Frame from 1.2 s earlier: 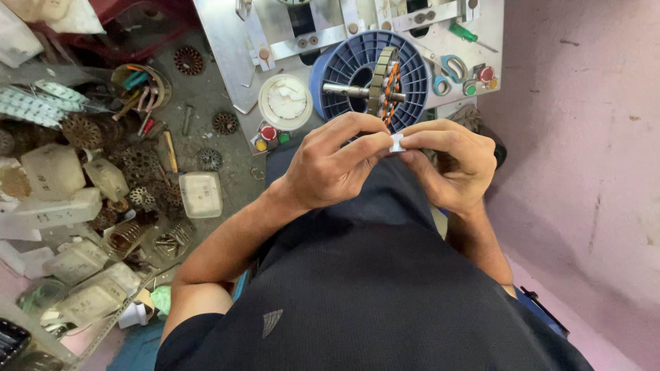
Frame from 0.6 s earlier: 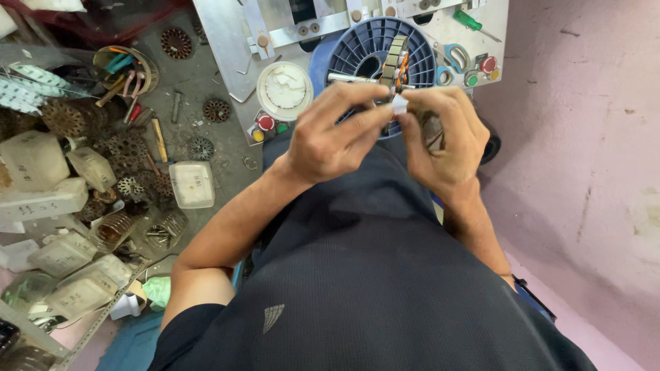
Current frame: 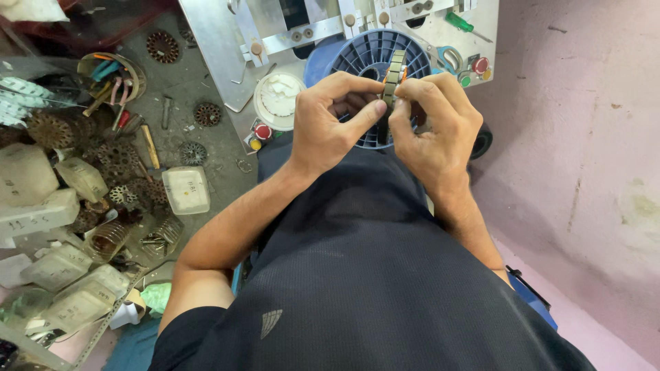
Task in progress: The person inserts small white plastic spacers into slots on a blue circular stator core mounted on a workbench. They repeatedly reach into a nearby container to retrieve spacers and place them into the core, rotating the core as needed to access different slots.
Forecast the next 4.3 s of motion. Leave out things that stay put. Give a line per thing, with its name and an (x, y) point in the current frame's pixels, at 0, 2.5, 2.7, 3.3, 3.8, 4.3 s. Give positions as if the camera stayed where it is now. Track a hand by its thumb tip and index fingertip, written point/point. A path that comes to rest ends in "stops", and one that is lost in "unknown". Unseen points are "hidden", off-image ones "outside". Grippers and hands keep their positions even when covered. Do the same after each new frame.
copper-wound stator on a steel shaft: (392, 88) (414, 133) (414, 133) (414, 133) (414, 133) (394, 109)
small white plastic spacer: hidden hidden (452, 99) (422, 133) (402, 148) (401, 103)
left hand: (382, 104)/(384, 86) (417, 95)/(426, 65) (430, 118)/(445, 111) (419, 151)/(420, 133) (390, 148)/(390, 150) (405, 160)/(409, 56)

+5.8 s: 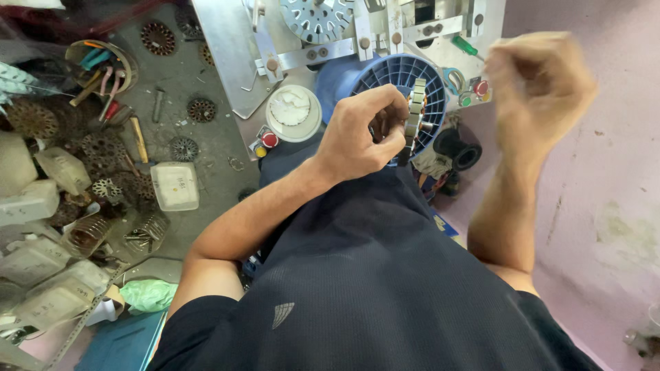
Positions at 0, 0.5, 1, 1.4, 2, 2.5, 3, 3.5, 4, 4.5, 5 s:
copper-wound stator on a steel shaft: (415, 117) (422, 114) (422, 114) (422, 114) (422, 114) (430, 130) (440, 121) (445, 129) (438, 138) (425, 150) (444, 166)
small white plastic spacer: hidden hidden hidden (461, 143) (442, 148) (445, 140) (449, 132) (445, 131) hidden hidden hidden
left hand: (393, 126)/(395, 116) (361, 99)/(359, 86) (413, 105)/(412, 91) (451, 145)/(454, 137) (438, 150)/(443, 143) (440, 172)/(455, 85) (430, 161)/(447, 101) (418, 137)/(423, 122) (419, 139)/(425, 126) (412, 138)/(416, 129) (412, 140)/(414, 133)

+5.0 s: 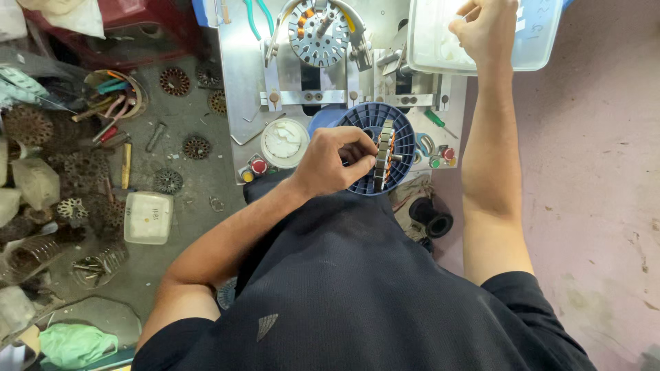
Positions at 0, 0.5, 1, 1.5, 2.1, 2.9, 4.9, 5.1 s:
copper-wound stator on a steel shaft: (385, 155) (416, 157) (416, 157) (416, 157) (416, 157) (406, 145) (401, 151) (401, 151)
small white plastic spacer: hidden hidden hidden (419, 158) (404, 150) hidden hidden hidden
left hand: (370, 156)/(372, 151) (384, 134)/(386, 131) (424, 136)/(430, 127) (405, 164)/(416, 155) (398, 168)/(409, 153) (392, 188)/(403, 118) (374, 145)/(373, 141) (391, 131)/(389, 116)
right hand: (455, 25)/(464, 11) (489, 5)/outside (436, 141)/(442, 135) (422, 163)/(427, 159) (407, 152)/(414, 143) (401, 151)/(401, 141) unknown

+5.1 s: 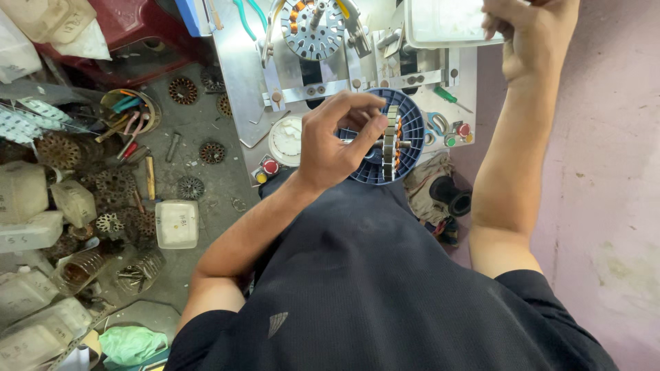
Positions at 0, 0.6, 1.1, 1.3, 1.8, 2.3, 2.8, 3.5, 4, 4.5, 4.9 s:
copper-wound stator on a steel shaft: (392, 144) (392, 144) (392, 144) (392, 144) (396, 141) (397, 127) (396, 133) (394, 136) (393, 140) (394, 147) (397, 149)
small white plastic spacer: hidden (419, 131) (403, 139) (410, 130) (404, 133) (399, 136) (401, 134) hidden hidden hidden hidden
left hand: (385, 122)/(382, 107) (413, 133)/(416, 123) (392, 145)/(395, 140) (402, 148)/(406, 131) (408, 173)/(409, 98) (400, 166)/(404, 108) (381, 141)/(384, 130) (379, 141)/(377, 141) (381, 139)/(383, 137) (383, 138)/(381, 136) (396, 114)/(397, 96)
right hand: outside (424, 132)/(428, 128) (405, 142)/(409, 131) (413, 133)/(419, 120) (406, 136)/(409, 124) (406, 135)/(406, 128) (406, 138)/(409, 127) (398, 138)/(400, 128) (467, 49)/(464, 48) outside (481, 26)/(483, 24)

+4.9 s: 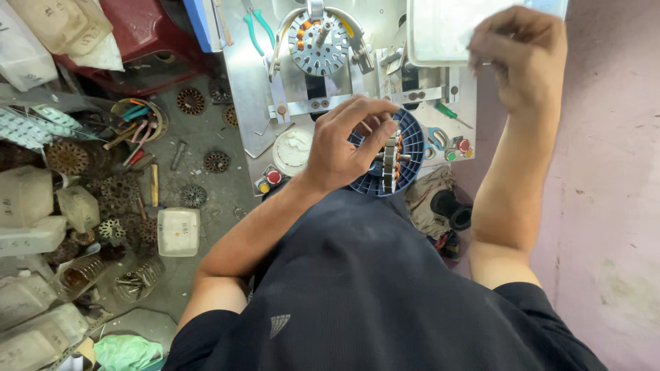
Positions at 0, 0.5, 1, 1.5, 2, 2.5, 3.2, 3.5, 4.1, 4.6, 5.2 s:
small white plastic spacer: hidden hidden hidden hidden hidden hidden hidden hidden hidden (404, 168) (391, 152)
left hand: (393, 126)/(394, 109) (405, 149)/(405, 144) (400, 151)/(400, 144) (395, 158)/(398, 145) (397, 193)/(396, 114) (395, 184)/(399, 132) (379, 153)/(380, 145) (378, 155)/(376, 151) (370, 143)/(368, 137) (392, 167)/(403, 161) (386, 160)/(384, 149)
right hand: (476, 44)/(478, 43) (411, 156)/(413, 146) (409, 151)/(412, 144) (403, 151)/(406, 139) (400, 148)/(400, 139) (400, 155)/(404, 137) (393, 152)/(395, 143) (463, 56)/(465, 55) (473, 4)/outside (413, 159)/(413, 150) (398, 153)/(402, 150)

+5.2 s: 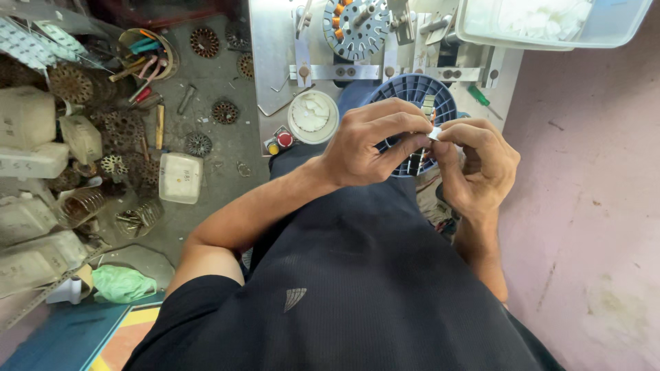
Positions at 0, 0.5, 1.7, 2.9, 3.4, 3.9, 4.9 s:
copper-wound stator on a steel shaft: (424, 126) (424, 126) (436, 129) (432, 128) (450, 128) (473, 136) (473, 136)
left hand: (428, 141)/(429, 129) (420, 147)/(422, 142) (434, 171)/(444, 105) (424, 132)/(423, 125) (422, 130)/(426, 124) (448, 120)/(450, 114) (466, 172)/(471, 169)
right hand: (440, 136)/(445, 133) (429, 139)/(438, 131) (445, 139)/(447, 133) (438, 134)/(442, 129) outside outside (469, 183)/(479, 174)

